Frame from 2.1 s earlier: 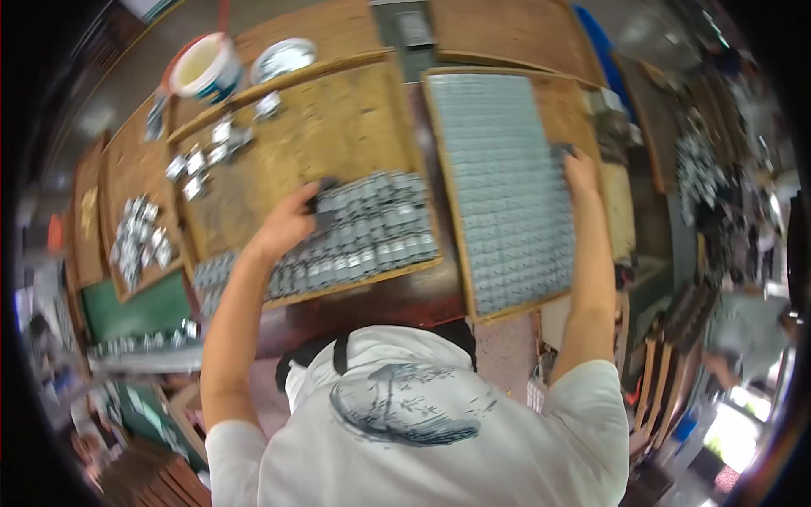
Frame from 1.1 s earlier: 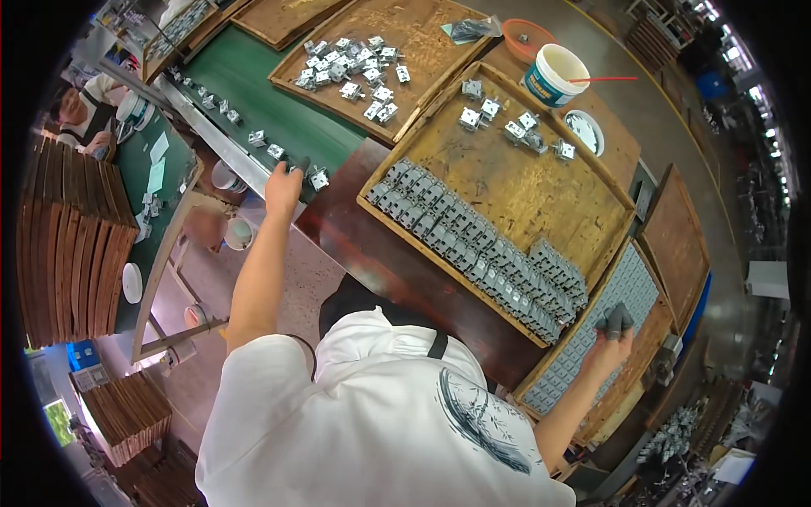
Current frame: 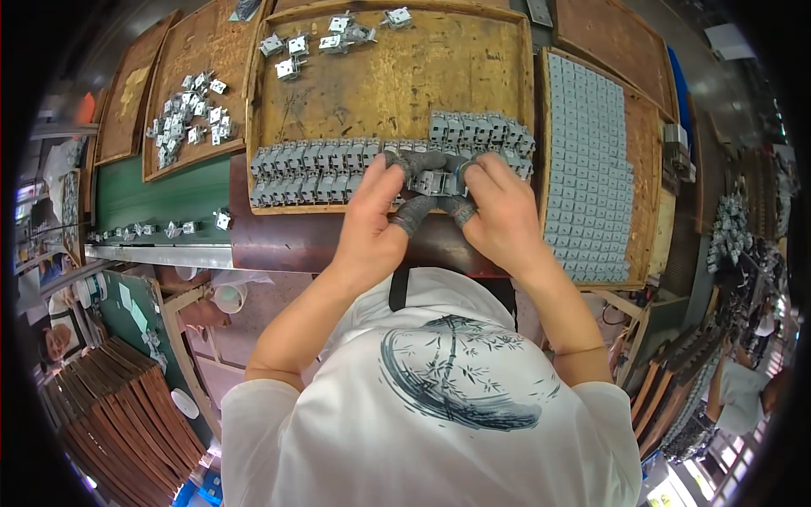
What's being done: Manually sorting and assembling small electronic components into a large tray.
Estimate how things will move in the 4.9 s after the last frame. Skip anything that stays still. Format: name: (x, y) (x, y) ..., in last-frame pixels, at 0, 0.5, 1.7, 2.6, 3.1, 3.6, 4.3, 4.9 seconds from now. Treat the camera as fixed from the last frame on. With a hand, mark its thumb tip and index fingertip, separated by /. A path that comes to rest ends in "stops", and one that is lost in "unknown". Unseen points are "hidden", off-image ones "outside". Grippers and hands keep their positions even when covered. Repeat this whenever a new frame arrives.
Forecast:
small metal switch housing: (427, 183) (443, 194) (466, 174) (477, 192) (472, 188) (482, 184) (492, 198) (409, 131)
small gray cover: (450, 184) (453, 204) (469, 181) (491, 202) (490, 199) (489, 191) hidden hidden
left hand: (422, 201)/(431, 164) (432, 210)/(440, 165) (449, 196)/(465, 147) (468, 215)/(480, 171) (460, 202)/(471, 177) (460, 210)/(481, 172) (474, 217)/(494, 175) (403, 141)/(417, 115)
right hand: (449, 196)/(467, 179) (449, 212)/(471, 190) (474, 200)/(481, 180) (481, 210)/(503, 192) (490, 215)/(508, 204) (497, 207)/(504, 197) (483, 214)/(494, 200) (627, 173)/(632, 167)

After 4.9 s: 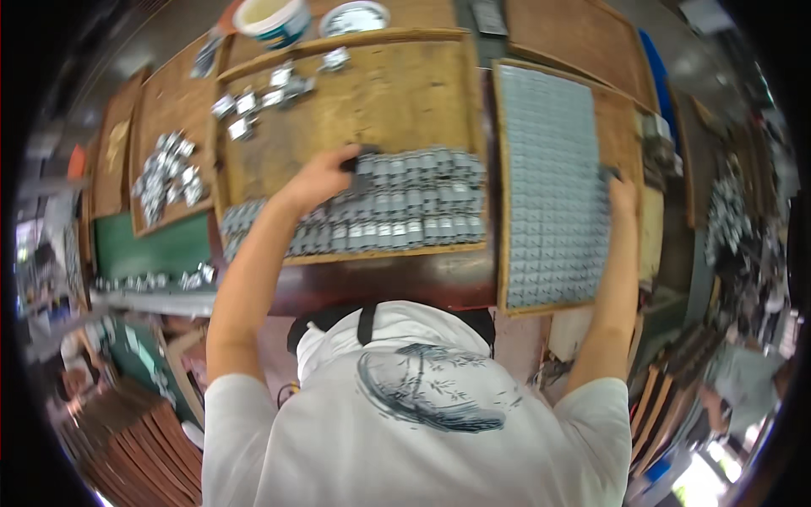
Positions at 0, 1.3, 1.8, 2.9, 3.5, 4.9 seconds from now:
small metal switch housing: hidden (204, 249) (329, 262) (418, 246) (351, 175) (349, 172)
small gray cover: hidden (456, 184) (379, 245) (428, 253) hidden hidden
left hand: (358, 183)/(371, 154) (222, 249)/(217, 230) (347, 265)/(347, 229) (412, 269)/(420, 220) (348, 183)/(362, 157) (316, 273)/(307, 236)
right hand: (606, 175)/(612, 167) (445, 192)/(449, 161) (394, 255)/(394, 238) (409, 266)/(421, 237) (607, 181)/(607, 177) (355, 264)/(361, 242)

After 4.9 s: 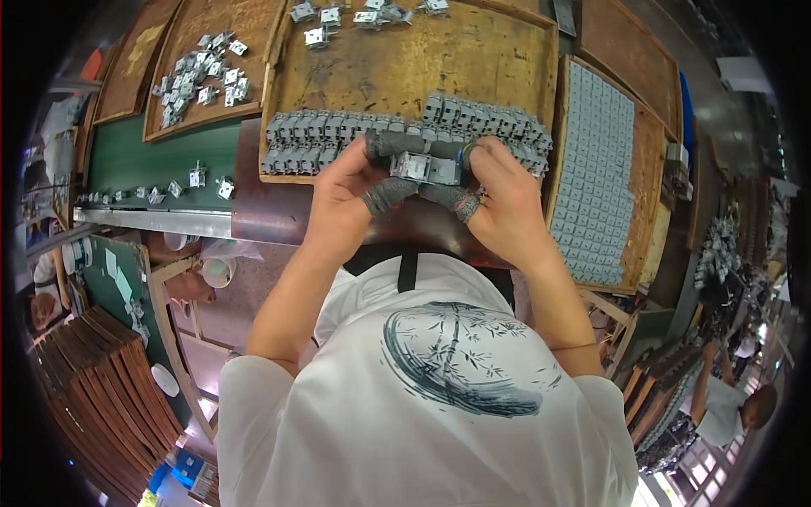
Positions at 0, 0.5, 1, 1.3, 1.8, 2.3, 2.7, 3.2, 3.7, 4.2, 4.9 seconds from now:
small metal switch housing: (411, 166) (457, 161) (470, 149) (480, 166) (498, 158) (505, 160) (490, 172) (487, 163) (467, 149) (472, 151) (420, 107)
small gray cover: (444, 171) (476, 168) (475, 157) (480, 180) (496, 189) (500, 177) (504, 190) (503, 181) (469, 161) (470, 170) hidden
left hand: (408, 185)/(407, 144) (445, 180)/(450, 143) (449, 187)/(471, 133) (478, 195)/(483, 138) (498, 205)/(503, 141) (488, 190)/(506, 137) (475, 190)/(486, 162) (472, 179)/(487, 159) (446, 173)/(470, 125) (449, 171)/(464, 136) (399, 127)/(410, 93)
right hand: (449, 187)/(463, 165) (479, 187)/(493, 171) (484, 183)/(488, 161) (467, 183)/(483, 165) (480, 198)/(496, 182) (478, 184)/(502, 172) (494, 201)/(508, 183) (504, 198)/(516, 190) (475, 179)/(481, 163) (513, 186)/(516, 165) (630, 202)/(629, 196)

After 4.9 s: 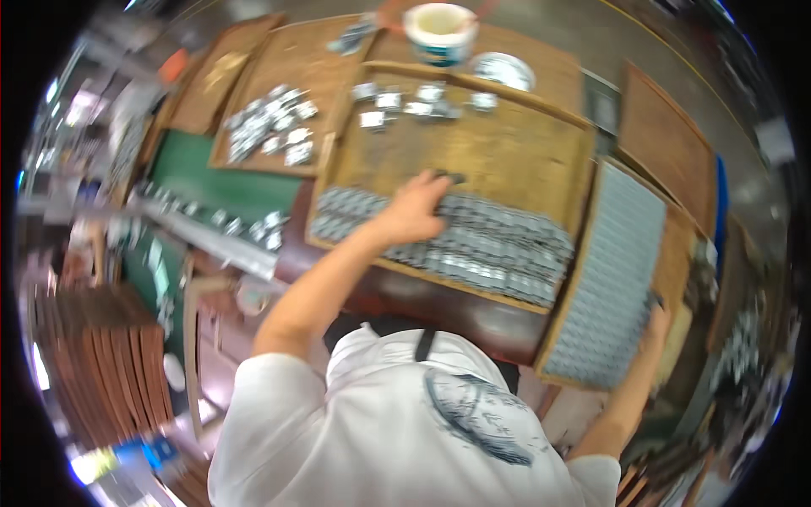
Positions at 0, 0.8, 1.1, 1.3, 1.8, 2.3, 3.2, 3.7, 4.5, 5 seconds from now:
small metal switch housing: hidden (251, 230) (380, 250) (427, 276) (469, 265) (483, 276) (430, 203) stops
small gray cover: hidden (608, 267) (459, 276) (460, 280) (481, 269) (484, 283) hidden hidden hidden hidden
small metal switch housing: hidden hidden hidden hidden hidden hidden hidden hidden (404, 230) (453, 257)
left hand: (427, 218)/(441, 186) (257, 229)/(255, 216) (383, 261)/(384, 231) (428, 289)/(435, 256) (460, 286)/(474, 250) (477, 303)/(488, 259) (419, 211)/(434, 186) (273, 226)/(263, 216) (412, 232)/(410, 186) (451, 274)/(461, 240)
right hand: (648, 293)/(648, 287) (604, 262)/(609, 247) (459, 284)/(467, 264) (464, 294)/(476, 272) (487, 285)/(493, 272) (469, 299)/(474, 278) (646, 293)/(648, 290) (667, 287)/(665, 287) (497, 261)/(494, 249) (490, 270)/(495, 248)

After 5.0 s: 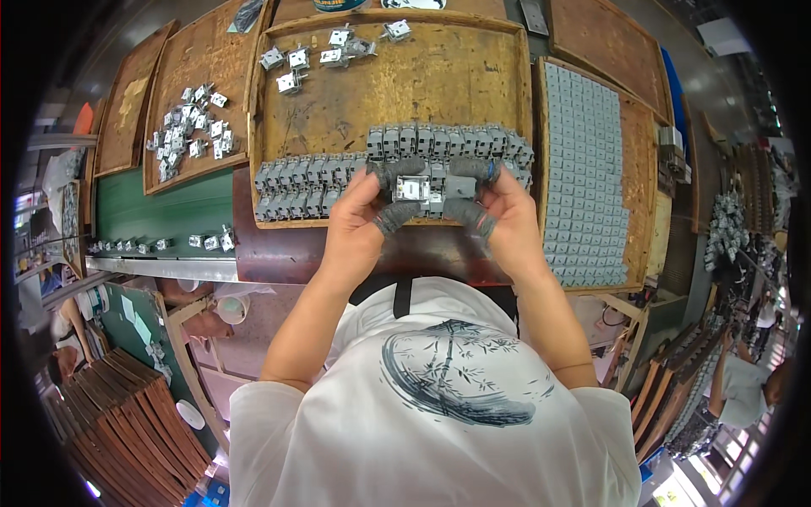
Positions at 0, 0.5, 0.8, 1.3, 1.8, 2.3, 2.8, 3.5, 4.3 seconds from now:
small metal switch housing: (413, 189) (446, 201) (447, 189) (483, 212) (350, 133) (357, 139) stops
small gray cover: (460, 188) (464, 206) (456, 195) (483, 222) hidden hidden hidden hidden hidden
small metal switch housing: hidden hidden hidden hidden hidden hidden (206, 239) (393, 211) (453, 206)
small gray cover: hidden hidden hidden hidden hidden hidden (581, 157) (424, 211) (463, 214)
left hand: (417, 209)/(418, 170) (429, 220)/(441, 183) (432, 224)/(439, 163) (460, 240)/(483, 189) (330, 143)/(347, 120) (350, 153)/(360, 124) (202, 234)/(191, 235) (392, 233)/(391, 194) (448, 235)/(464, 183)
right hand: (458, 195)/(458, 170) (466, 222)/(480, 205) (459, 209)/(471, 194) (460, 237)/(478, 219) (625, 208)/(630, 212) (642, 197)/(643, 196) (580, 159)/(577, 143) (437, 224)/(442, 205) (447, 232)/(458, 205)

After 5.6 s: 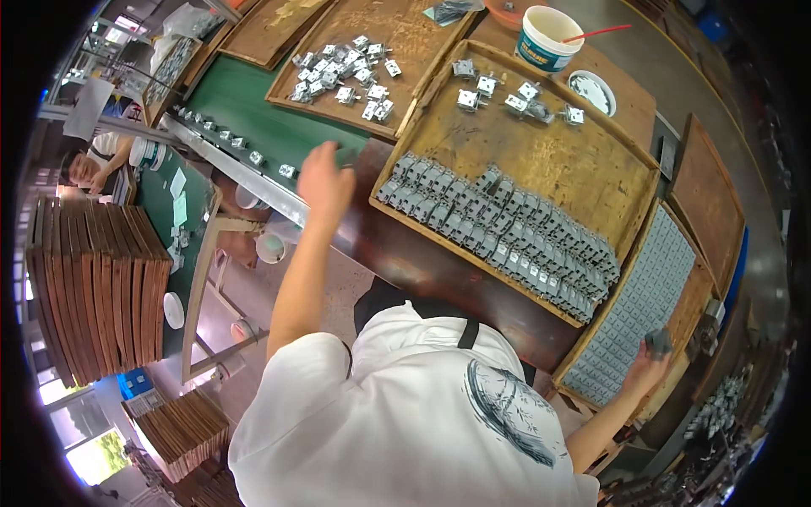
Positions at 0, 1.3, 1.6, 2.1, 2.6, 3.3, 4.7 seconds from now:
small metal switch housing: hidden (526, 260) (533, 264) (545, 292) (463, 146) (475, 170) (468, 174)
small gray cover: (658, 342) (540, 269) (547, 274) (553, 303) (460, 161) hidden hidden
left hand: (347, 162)/(340, 147) (522, 277)/(542, 250) (524, 287)/(552, 252) (538, 314)/(575, 277) (459, 158)/(480, 133) (463, 174)/(479, 153) (346, 158)/(352, 133)
right hand: (661, 341)/(664, 331) (540, 278)/(554, 275) (543, 285)/(557, 281) (534, 306)/(542, 294) (619, 319)/(616, 311) (519, 211)/(523, 192) (646, 373)/(645, 372)

